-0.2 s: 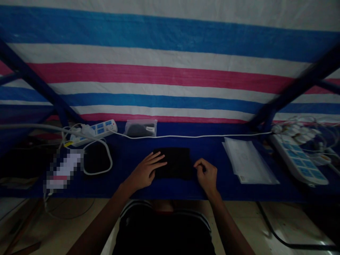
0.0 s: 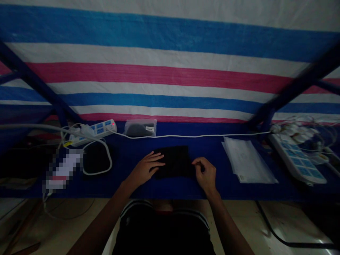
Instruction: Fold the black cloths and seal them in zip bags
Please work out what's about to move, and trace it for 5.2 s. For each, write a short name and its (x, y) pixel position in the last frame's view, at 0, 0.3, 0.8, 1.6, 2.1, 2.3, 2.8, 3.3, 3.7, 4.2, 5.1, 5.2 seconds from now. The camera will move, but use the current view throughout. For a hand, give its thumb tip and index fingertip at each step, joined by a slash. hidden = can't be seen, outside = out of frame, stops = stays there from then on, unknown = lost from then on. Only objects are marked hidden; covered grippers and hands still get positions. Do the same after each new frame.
black cloth: (173, 162) (173, 164) (172, 169) (171, 176) (176, 176) (179, 178) (178, 162) (172, 160) (172, 158) (173, 158) (173, 167) (173, 172)
left hand: (157, 166)/(166, 165) (158, 162)/(163, 160) (158, 153)/(157, 159) (162, 148)/(160, 154) (169, 158)/(172, 148) (179, 171)/(180, 156) (168, 158)/(163, 148) (155, 150)/(152, 147) (152, 147)/(148, 143) (148, 147)/(148, 147) (143, 154)/(145, 164) (143, 153)/(148, 163)
right hand: (198, 163)/(193, 165) (192, 164)/(189, 158) (181, 183)/(182, 156) (189, 163)/(187, 161) (194, 157)/(196, 152) (196, 157)/(196, 153) (200, 158)/(200, 153) (192, 159)/(193, 151) (194, 149)/(198, 143) (199, 150)/(201, 149) (208, 159)/(203, 167) (209, 155)/(202, 162)

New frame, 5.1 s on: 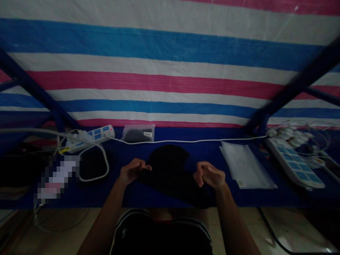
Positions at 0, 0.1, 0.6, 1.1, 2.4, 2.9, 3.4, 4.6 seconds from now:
left hand: (141, 160)/(143, 171) (141, 159)/(145, 169) (153, 158)/(156, 155) (156, 162)/(159, 152) (171, 171)/(174, 157) (170, 173)/(170, 157) (167, 168)/(170, 156) (160, 168)/(159, 153)
right hand: (206, 164)/(202, 173) (207, 160)/(201, 168) (183, 153)/(184, 151) (183, 133)/(183, 132) (176, 173)/(183, 158) (179, 170)/(187, 154) (171, 168)/(177, 153) (188, 168)/(195, 153)

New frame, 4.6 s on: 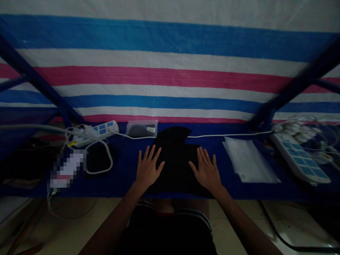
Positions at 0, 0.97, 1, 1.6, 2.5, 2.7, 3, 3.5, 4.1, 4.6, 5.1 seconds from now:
black cloth: (175, 163) (173, 165) (173, 165) (175, 163) (173, 171) (173, 172) (172, 171) (171, 161) (173, 157) stops
left hand: (163, 162)/(162, 148) (143, 169)/(143, 171) (143, 169)/(143, 172) (155, 182)/(161, 173) (143, 200)/(159, 185) (142, 198)/(156, 188) (145, 195)/(154, 186) (154, 162)/(157, 163) (149, 145)/(150, 150) (153, 152)/(148, 146) (151, 152)/(152, 143)
right hand: (191, 162)/(198, 148) (209, 173)/(209, 178) (209, 173)/(209, 178) (208, 165)/(209, 182) (203, 200)/(193, 181) (207, 199)/(194, 185) (204, 195)/(197, 189) (196, 167)/(189, 163) (195, 148)/(198, 158) (197, 151)/(199, 148) (196, 154)/(193, 147)

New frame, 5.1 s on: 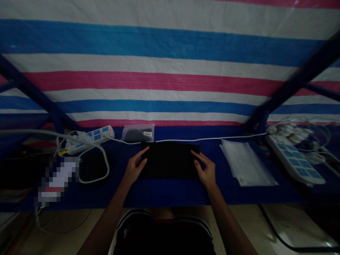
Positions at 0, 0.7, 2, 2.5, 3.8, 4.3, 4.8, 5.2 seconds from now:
left hand: (148, 158)/(149, 148) (148, 162)/(148, 145) (145, 155)/(146, 146) (166, 166)/(169, 156) (170, 160)/(171, 147) (169, 160)/(171, 148) (166, 161)/(167, 148) (160, 160)/(159, 148)
right hand: (194, 159)/(190, 151) (189, 160)/(191, 147) (192, 156)/(193, 146) (189, 155)/(187, 146) (174, 159)/(182, 147) (171, 160)/(174, 148) (174, 162)/(181, 148) (182, 161)/(190, 148)

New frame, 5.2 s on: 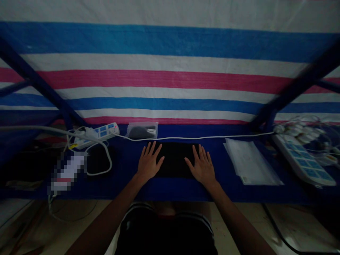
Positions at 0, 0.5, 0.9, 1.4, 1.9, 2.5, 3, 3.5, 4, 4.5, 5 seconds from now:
black cloth: (174, 160) (173, 159) (175, 159) (178, 163) (175, 165) (175, 165) (174, 164) (173, 167) (173, 167) stops
left hand: (163, 157)/(162, 145) (170, 159)/(172, 147) (169, 160)/(169, 148) (165, 162)/(168, 148) (193, 205)/(194, 185) (167, 184)/(172, 180) (166, 168)/(165, 168) (163, 169)/(163, 168) (163, 169)/(162, 167) (161, 159)/(159, 160) (158, 159)/(155, 154)
right hand: (185, 158)/(192, 146) (178, 157)/(180, 144) (180, 158)/(186, 144) (201, 154)/(207, 144) (203, 154)/(205, 146) (203, 156)/(201, 150) (188, 200)/(185, 165) (191, 193)/(181, 171) (189, 182)/(183, 181) (184, 165)/(185, 166) (186, 163)/(186, 163)

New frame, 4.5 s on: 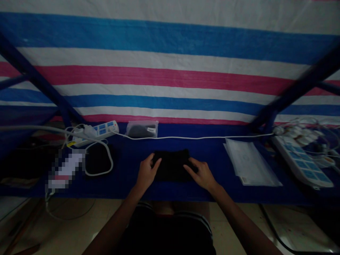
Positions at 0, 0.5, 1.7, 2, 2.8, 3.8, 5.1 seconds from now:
left hand: (161, 159)/(159, 160) (158, 158)/(155, 153) (159, 162)/(161, 152) (158, 162)/(160, 151) (156, 164)/(159, 151) (166, 163)/(167, 150) (166, 164)/(166, 150)
right hand: (184, 165)/(185, 166) (186, 163)/(186, 163) (186, 161)/(186, 160) (185, 161)/(185, 158) (185, 161)/(185, 155) (186, 160)/(186, 154) (171, 163)/(176, 148)

